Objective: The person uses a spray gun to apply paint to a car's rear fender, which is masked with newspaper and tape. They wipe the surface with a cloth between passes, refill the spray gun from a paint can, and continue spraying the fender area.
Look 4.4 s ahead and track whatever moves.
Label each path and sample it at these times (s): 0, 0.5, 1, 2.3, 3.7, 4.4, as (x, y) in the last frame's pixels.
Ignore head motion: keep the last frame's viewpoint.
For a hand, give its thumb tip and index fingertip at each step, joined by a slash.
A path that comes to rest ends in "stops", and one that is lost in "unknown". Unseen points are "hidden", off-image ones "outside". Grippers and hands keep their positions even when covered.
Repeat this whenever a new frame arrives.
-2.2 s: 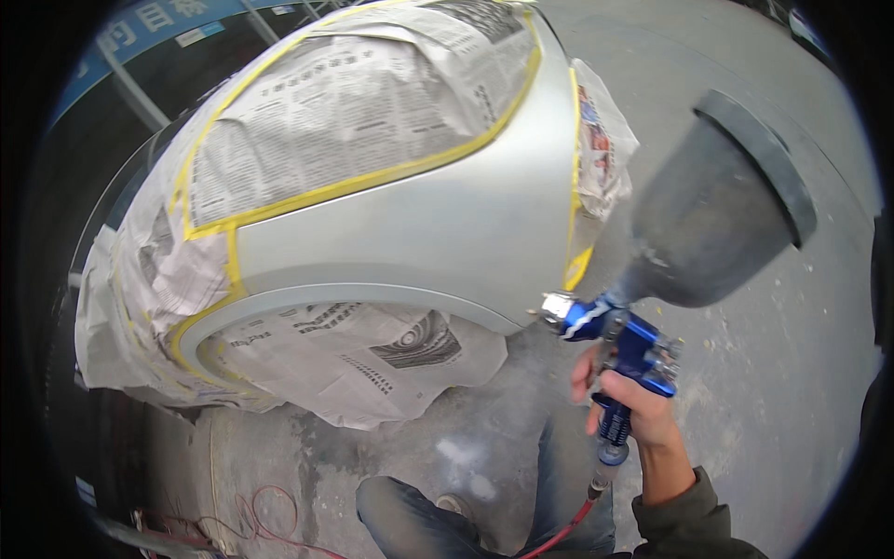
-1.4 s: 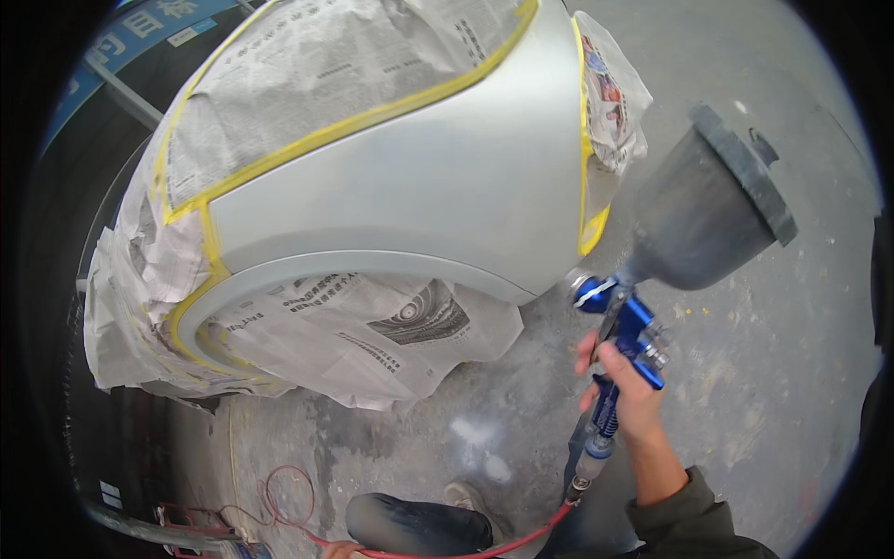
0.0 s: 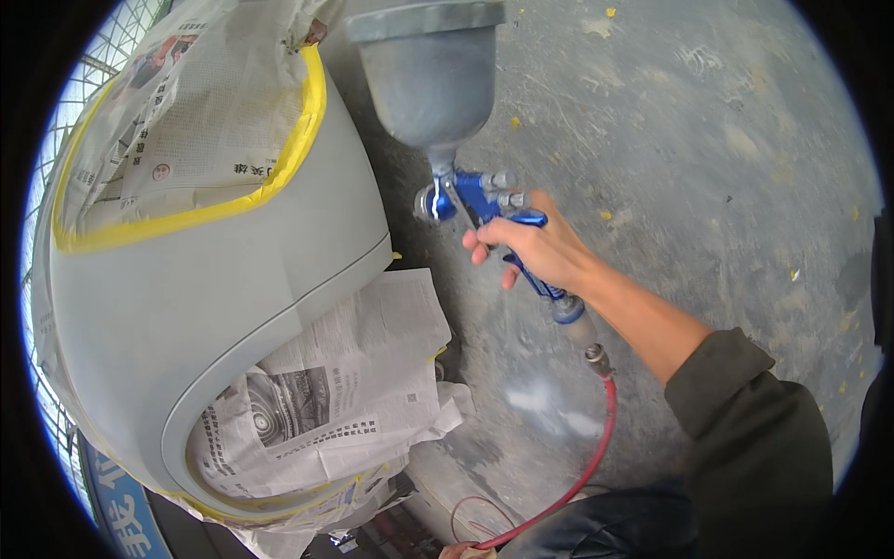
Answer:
blue spray gun with gray cup: (454, 182) (429, 120) (430, 140) (579, 331) (223, 474) outside
round gray cup lid: (426, 17) hidden hidden (675, 116) hidden hidden
red air hose: (576, 489) (565, 470) (581, 477) (657, 468) (467, 543) hidden
pale yellow wiping cloth: (478, 553) (481, 545) (489, 545) (494, 540) outside outside
left hand: (477, 552)/(476, 543) (486, 540)/(482, 529) (489, 544)/(489, 531) (497, 533)/(498, 524) (450, 549)/(441, 541) (470, 555)/(473, 543)
right hand: (482, 227)/(473, 231) (456, 170)/(456, 177) (461, 191)/(460, 206) (573, 405)/(554, 361) (278, 512)/(279, 478) outside

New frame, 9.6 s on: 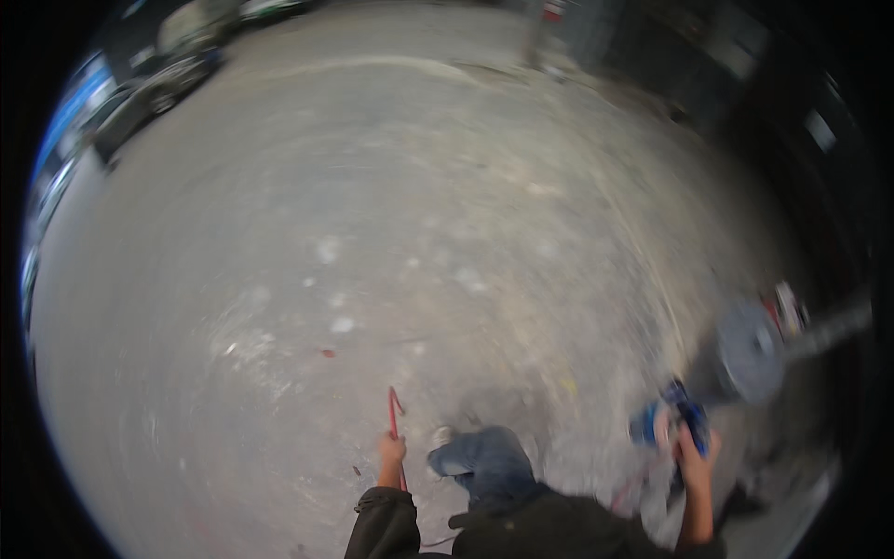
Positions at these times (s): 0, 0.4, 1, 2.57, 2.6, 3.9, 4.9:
blue spray gun with gray cup: (691, 398) (694, 287) (683, 230) (765, 188) (765, 188) (792, 201) (800, 208)
round gray cup lid: (753, 349) (731, 252) (723, 175) (781, 156) (780, 155) (781, 171) (789, 184)
red air hose: (394, 416) (397, 416) (660, 162) hidden hidden hidden hidden
left hand: (402, 436)/(396, 434) (379, 424)/(369, 424) (733, 184)/(736, 175) (780, 160)/(777, 160) (778, 157)/(776, 158) (774, 167)/(776, 172) (785, 181)/(785, 184)
right hand: (681, 428)/(681, 436) (676, 318)/(674, 332) (693, 235)/(691, 241) (764, 189)/(767, 189) (765, 189)/(767, 189) (789, 198)/(789, 198) (798, 206)/(798, 207)

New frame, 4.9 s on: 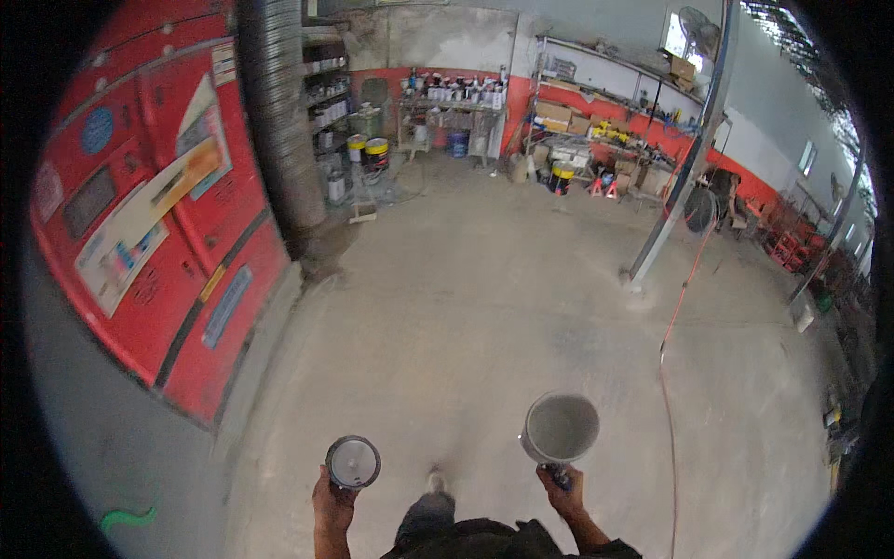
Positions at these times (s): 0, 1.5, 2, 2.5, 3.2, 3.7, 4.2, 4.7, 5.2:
blue spray gun with gray cup: (557, 437) (517, 141) (503, 115) (497, 114) (459, 100) (456, 99) (460, 106) (469, 111) (474, 109)
round gray cup lid: (353, 463) (455, 126) (454, 110) (459, 108) stops
left hand: (320, 467)/(339, 459) (450, 131)/(445, 134) (450, 113)/(446, 116) (456, 112)/(453, 114) (468, 102)/(463, 104) (463, 102)/(461, 102) (465, 107)/(464, 108) (470, 112)/(467, 111) (472, 111)/(468, 109)
right hand: (540, 473)/(544, 472) (510, 147)/(511, 147) (498, 120)/(498, 120) (491, 116)/(493, 116) (464, 104)/(466, 100) (488, 103)/(495, 101) (497, 102)/(509, 101) (499, 96)/(508, 91) (496, 90)/(499, 87)

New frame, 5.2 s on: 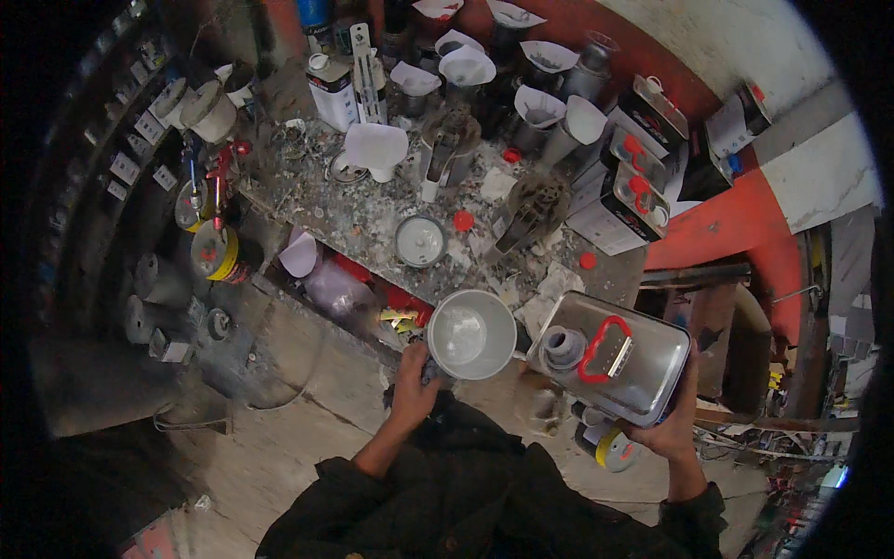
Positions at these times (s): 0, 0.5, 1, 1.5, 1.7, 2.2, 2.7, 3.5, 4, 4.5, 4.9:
blue spray gun with gray cup: (464, 341) (460, 347) (465, 351) (468, 352) (469, 354) (457, 361) (326, 392) (269, 453) (277, 500) outside outside
round gray cup lid: (420, 240) (420, 240) (420, 240) (420, 240) (420, 240) (420, 240) (420, 240) (420, 240) (288, 437) outside outside
open rectangular metal can with red handle: (609, 358) (582, 365) (573, 367) (576, 370) (584, 374) (624, 366) (645, 302) (625, 308) hidden hidden hidden
left hand: (435, 379)/(427, 345) (427, 381)/(418, 346) (429, 382)/(421, 343) (432, 383)/(425, 346) (435, 385)/(429, 347) (432, 394)/(427, 364) (356, 417)/(355, 416) (311, 464)/(301, 455) (319, 514)/(298, 510) outside outside
right hand: (622, 428)/(684, 340) (610, 429)/(661, 332) (613, 432)/(655, 329) (617, 433)/(658, 335) (616, 437)/(662, 343) (627, 418)/(691, 351) (644, 315)/(696, 334) (420, 279)/(458, 228) (314, 265)/(330, 201) outside/(192, 545) outside

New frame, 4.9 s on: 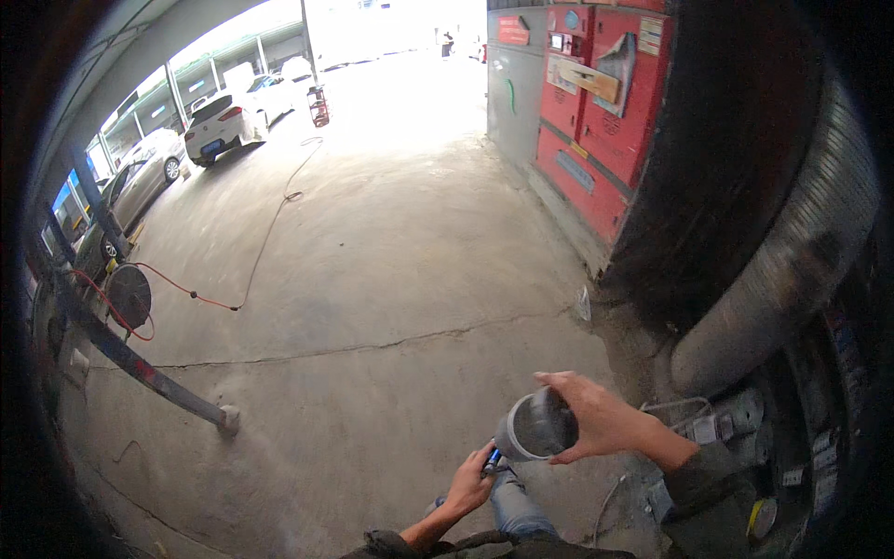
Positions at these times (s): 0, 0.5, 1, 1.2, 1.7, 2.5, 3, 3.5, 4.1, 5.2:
blue spray gun with gray cup: (513, 437) (460, 278) (418, 173) (401, 154) (381, 123) (367, 96) (364, 91) (364, 85) (373, 67) (380, 62)
round gray cup lid: (553, 419) (460, 208) (404, 117) (390, 104) (374, 85) (362, 69) (360, 61) (359, 61) (381, 58) (384, 56)
left hand: (497, 471)/(496, 444) (453, 299)/(449, 281) (409, 186)/(410, 174) (392, 163)/(398, 153) (378, 129)/(378, 126) (364, 98)/(363, 98) (364, 90)/(362, 94) (362, 85)/(360, 89) (368, 72)/(367, 70) (358, 69)/(358, 70)
right hand: (558, 459)/(547, 377) (485, 237)/(437, 213) (406, 136)/(395, 121) (397, 119)/(382, 107) (374, 95)/(372, 87) (363, 76)/(358, 70) (361, 68)/(356, 63) (359, 67)/(358, 61) (369, 69)/(369, 70) (379, 64)/(379, 64)

